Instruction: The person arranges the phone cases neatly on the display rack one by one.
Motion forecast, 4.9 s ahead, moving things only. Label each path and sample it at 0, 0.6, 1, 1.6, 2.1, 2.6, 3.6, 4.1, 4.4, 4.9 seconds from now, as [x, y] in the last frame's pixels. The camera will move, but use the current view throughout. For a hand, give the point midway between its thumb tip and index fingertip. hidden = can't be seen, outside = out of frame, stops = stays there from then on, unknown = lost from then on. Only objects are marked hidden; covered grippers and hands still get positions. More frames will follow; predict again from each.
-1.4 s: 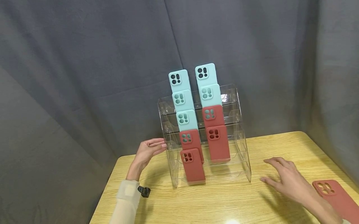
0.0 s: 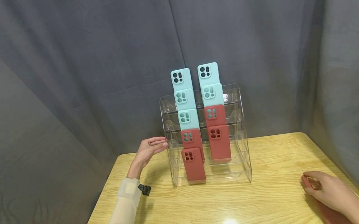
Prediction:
red phone case: [326, 202] [289, 184] [265, 171] [234, 162] [223, 157] [221, 156] [222, 162] stops
right hand: [298, 177] [267, 161] [247, 151] [221, 143] [212, 141] [211, 144] [211, 150] [211, 150] [214, 150] [228, 144]

